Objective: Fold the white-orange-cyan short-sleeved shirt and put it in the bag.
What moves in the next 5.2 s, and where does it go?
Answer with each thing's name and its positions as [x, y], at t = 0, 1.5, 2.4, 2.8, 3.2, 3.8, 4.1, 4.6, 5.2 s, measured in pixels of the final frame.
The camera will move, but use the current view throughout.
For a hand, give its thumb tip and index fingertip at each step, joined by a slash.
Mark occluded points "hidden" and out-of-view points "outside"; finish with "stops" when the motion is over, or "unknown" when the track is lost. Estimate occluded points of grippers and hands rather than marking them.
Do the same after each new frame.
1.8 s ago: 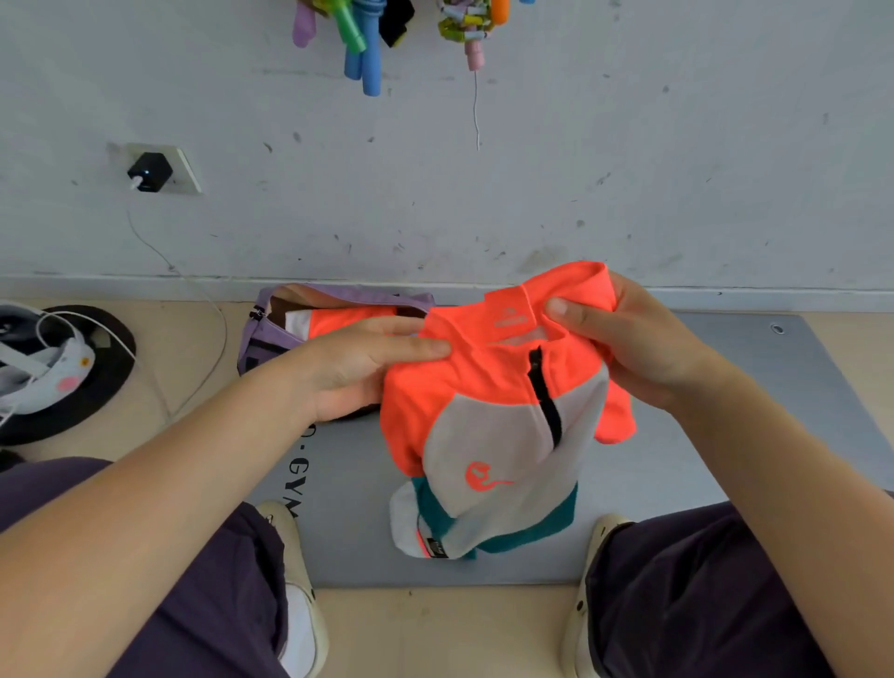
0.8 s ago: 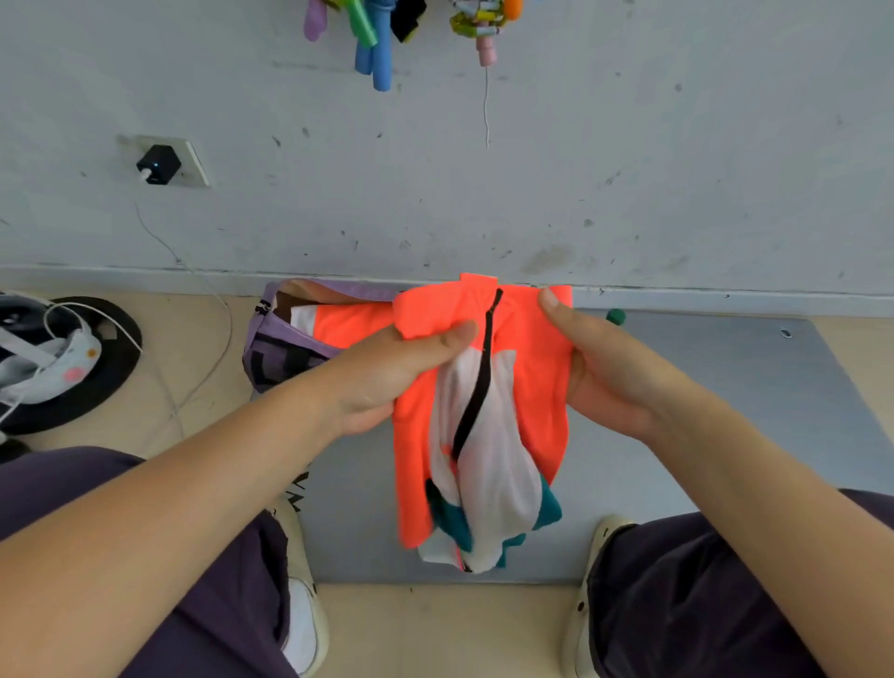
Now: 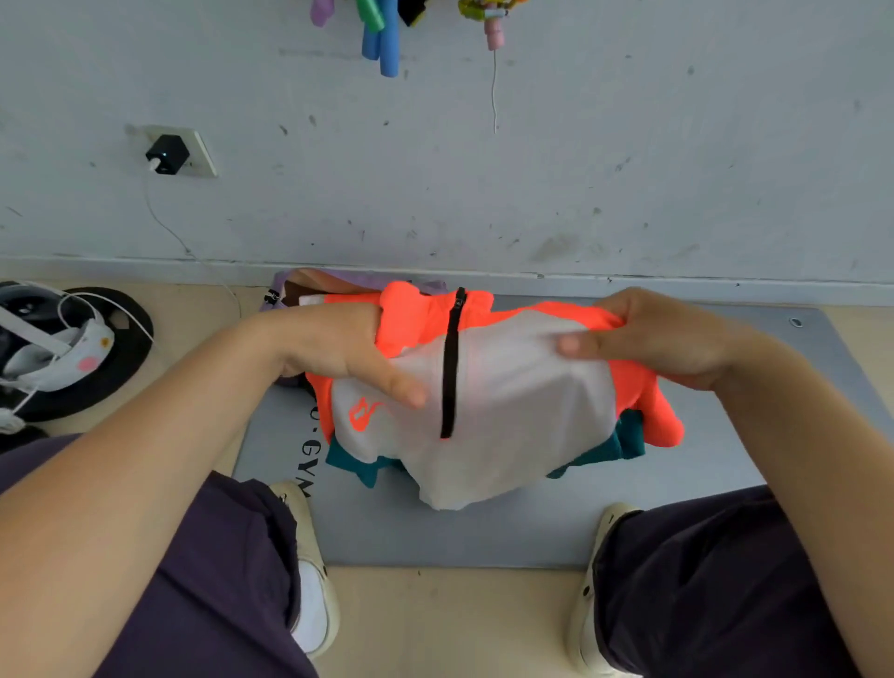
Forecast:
white, orange and cyan short-sleeved shirt: [489, 391] [489, 381] [484, 399] [509, 455] [453, 525] [452, 499] [452, 497] [456, 486] [462, 458]
left hand: [432, 409]/[446, 372] [407, 325]/[405, 322] [395, 353]/[390, 343] [404, 333]/[393, 315] [389, 434]/[372, 433] [357, 461]/[349, 475] [362, 459]/[354, 466] [364, 438]/[369, 438] [364, 409]/[365, 392]
right hand: [562, 355]/[567, 366] [574, 315]/[550, 326] [596, 362]/[588, 360] [601, 325]/[582, 324] [526, 437]/[543, 438] [539, 459]/[554, 468] [541, 460]/[548, 470] [556, 445]/[552, 450] [561, 412]/[555, 398]

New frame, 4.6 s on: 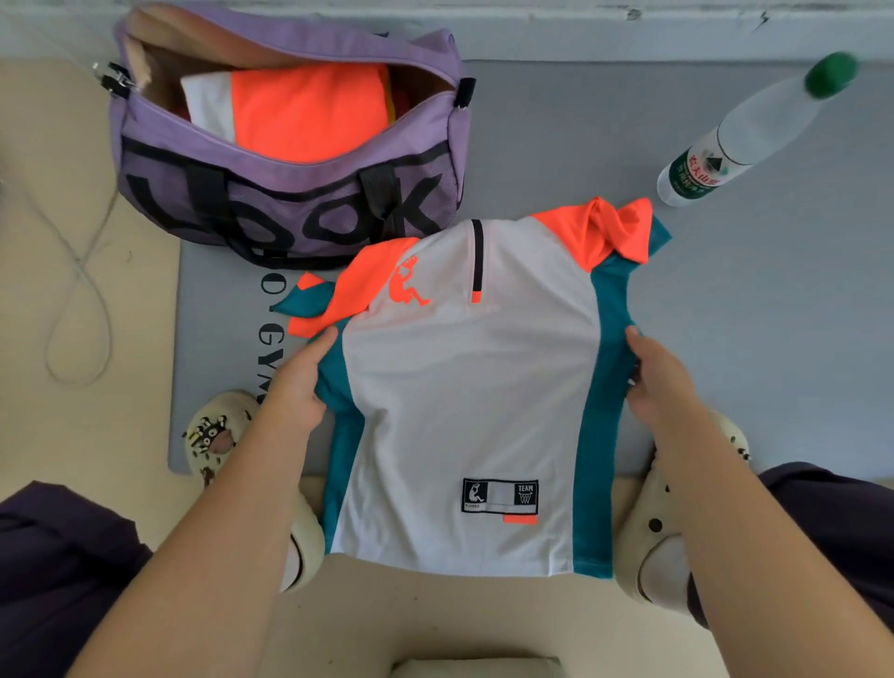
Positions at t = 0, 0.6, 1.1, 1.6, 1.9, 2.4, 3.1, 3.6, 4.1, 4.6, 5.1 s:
white, orange and cyan short-sleeved shirt: [475, 391] [484, 366] [481, 365] [476, 356] [474, 355] [472, 358] [491, 438] [633, 162] [514, 343] [493, 421] [479, 408]
left hand: [339, 330]/[349, 326] [329, 292]/[326, 266] [315, 257]/[318, 265] [315, 296]/[314, 307] [335, 285]/[330, 276] [406, 321]/[403, 309] [363, 437]/[338, 427] [401, 36]/[372, 91] [426, 429]/[415, 427] [407, 371]/[375, 355] [342, 363]/[322, 369]
right hand: [623, 332]/[615, 337] [646, 292]/[639, 268] [658, 257]/[652, 256] [642, 299]/[643, 304] [619, 292]/[625, 292] [554, 325]/[562, 311] [624, 445]/[653, 429] outside [595, 422]/[601, 428] [520, 381]/[525, 341] [498, 386]/[514, 321]

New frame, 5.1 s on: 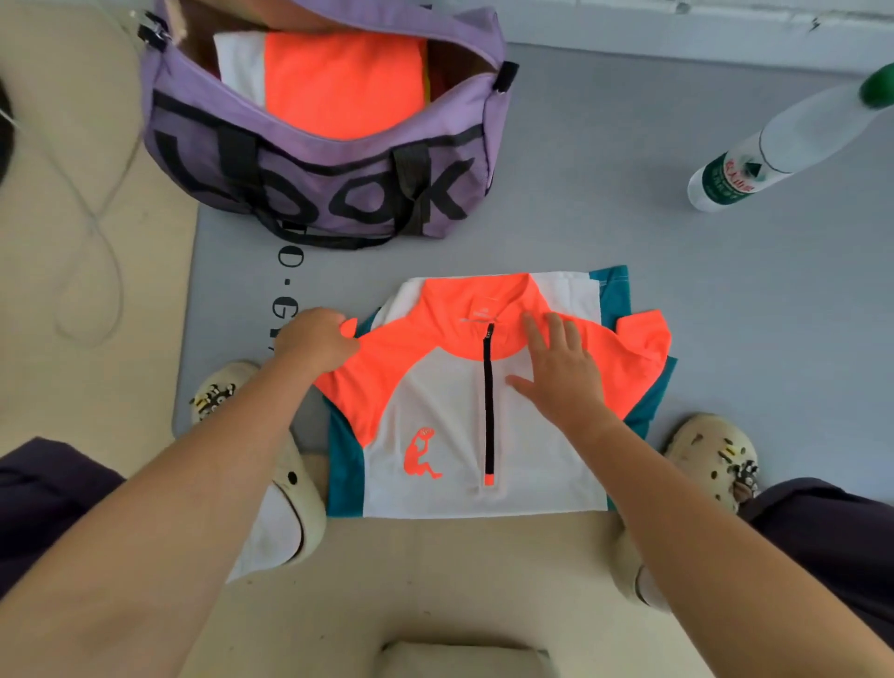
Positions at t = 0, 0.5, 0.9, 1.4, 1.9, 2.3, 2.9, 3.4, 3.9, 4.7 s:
white, orange and cyan short-sleeved shirt: [489, 398] [477, 397] [472, 396] [467, 396] [467, 395] [473, 392] [482, 384] [496, 372] [475, 377] [469, 369]
left hand: [354, 342]/[334, 346] [398, 323]/[370, 324] [362, 295]/[354, 300] [376, 316]/[365, 317] [368, 314]/[361, 314] [413, 343]/[390, 306] [438, 341]/[405, 275] [528, 392]/[523, 337] [551, 340]/[566, 383] [510, 392]/[512, 392]
right hand: [510, 379]/[531, 314] [477, 375]/[481, 313] [476, 381]/[477, 321] [476, 380]/[476, 320] [476, 381]/[478, 321] [497, 368]/[518, 303] [578, 337]/[596, 306] [686, 367]/[695, 371] [586, 364]/[588, 392] [613, 312]/[606, 304]

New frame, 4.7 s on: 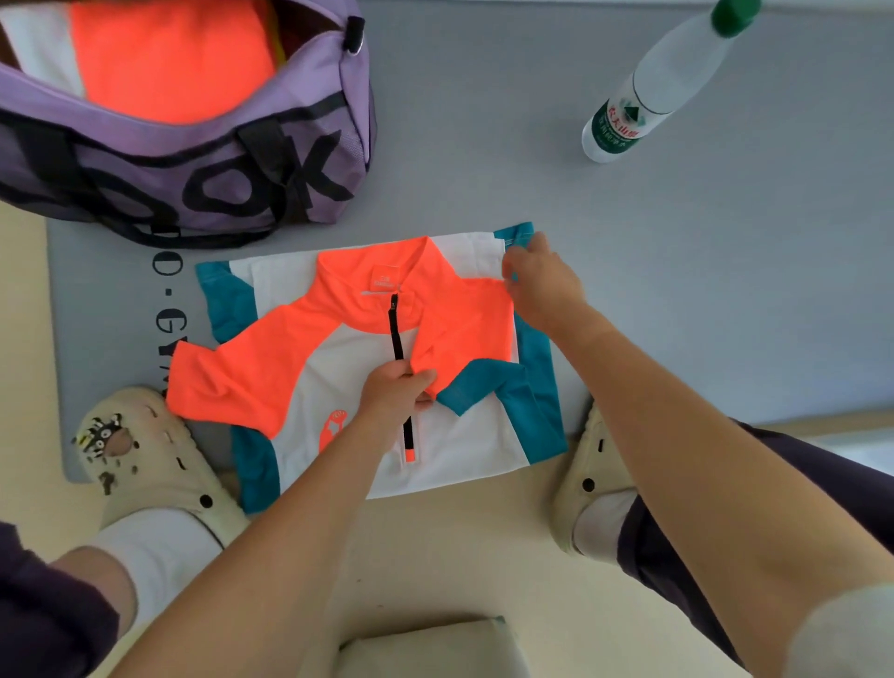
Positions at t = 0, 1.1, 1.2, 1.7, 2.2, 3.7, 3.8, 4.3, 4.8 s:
left hand: [430, 374]/[433, 373] [425, 385]/[414, 399] [426, 383]/[410, 402] [274, 325]/[264, 321] [226, 377]/[214, 370] [234, 381]/[236, 369] [272, 375]/[268, 382] [301, 350]/[305, 329] [287, 341]/[266, 331]
right hand: [521, 278]/[515, 269] [513, 383]/[527, 396] [511, 375]/[526, 387] [418, 361]/[430, 325] [370, 397]/[379, 338] [374, 395]/[377, 345] [372, 394]/[377, 347] [351, 382]/[391, 378] [372, 357]/[392, 365]

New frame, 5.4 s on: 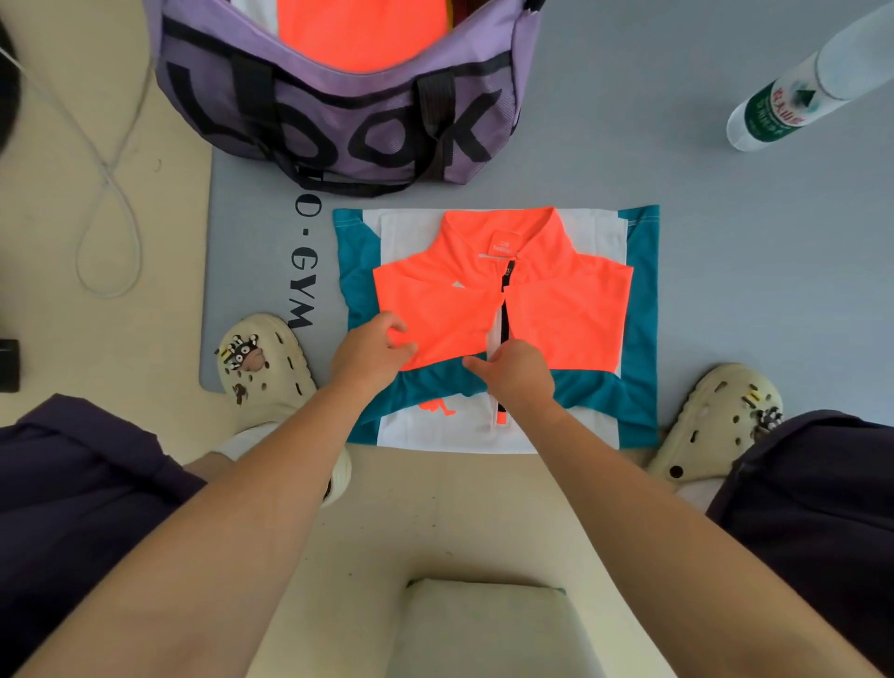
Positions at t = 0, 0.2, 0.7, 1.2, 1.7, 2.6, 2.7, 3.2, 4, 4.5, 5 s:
white, orange and cyan short-sleeved shirt: [496, 328] [497, 327] [495, 328] [499, 327] [489, 325] [484, 322] [481, 320] [439, 321] [414, 329] [489, 337] [540, 289]
left hand: [416, 341]/[408, 332] [412, 345]/[404, 327] [415, 312]/[395, 295] [472, 289]/[465, 288] [547, 374]/[543, 343] [600, 363]/[591, 367] [595, 364]/[585, 367] [502, 337]/[491, 344] [367, 343]/[356, 352] [468, 257]/[456, 237] [503, 229]/[494, 205]
right hand: [470, 357]/[499, 372] [474, 364]/[494, 373] [505, 347]/[517, 353] [538, 290]/[539, 281] [612, 389]/[652, 391] [635, 281]/[643, 301] [610, 271]/[629, 287] [473, 264]/[485, 263] [457, 357]/[463, 364] [533, 305]/[533, 297] [605, 244]/[614, 210]

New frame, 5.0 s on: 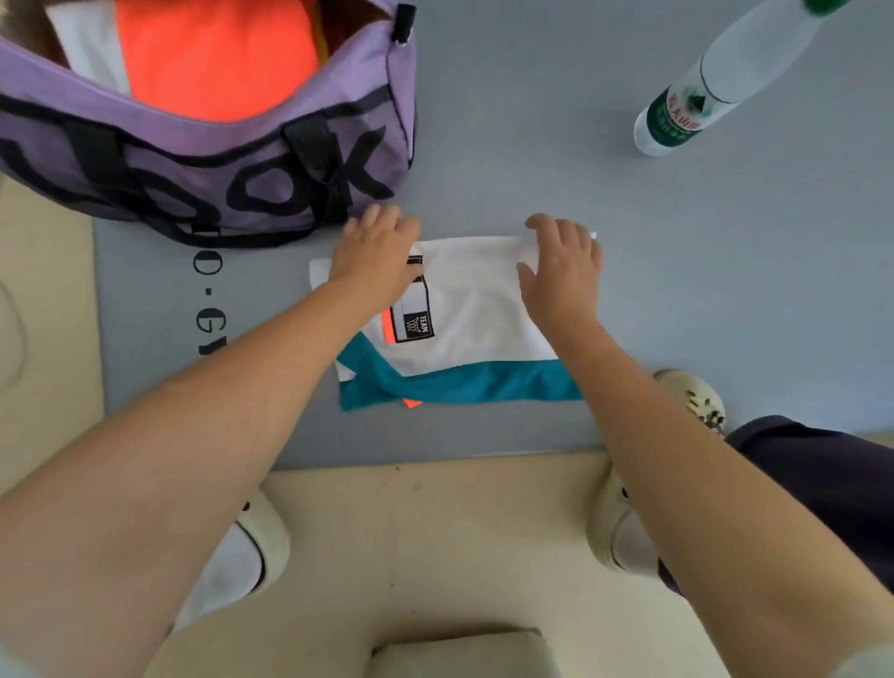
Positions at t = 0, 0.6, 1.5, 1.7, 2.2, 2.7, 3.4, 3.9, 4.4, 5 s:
white, orange and cyan short-sleeved shirt: [468, 322] [462, 314] [455, 319] [456, 316] [461, 339] [482, 367] [491, 361] [482, 354] [485, 291] [477, 307]
left hand: [420, 264]/[408, 239] [385, 374]/[371, 397] [405, 332]/[389, 279] [405, 331]/[390, 279] [420, 302]/[436, 258] [411, 352]/[379, 354] [461, 362]/[448, 368] [447, 355]/[443, 353] [437, 279]/[426, 239] [415, 306]/[408, 288]
right hand: [526, 269]/[530, 232] [564, 347]/[593, 359] [470, 321]/[470, 273] [532, 276]/[559, 226] [487, 282]/[502, 277] [542, 356]/[563, 360] [541, 367]/[558, 375] [551, 358]/[552, 355] [559, 289]/[568, 259] [560, 301]/[560, 283]

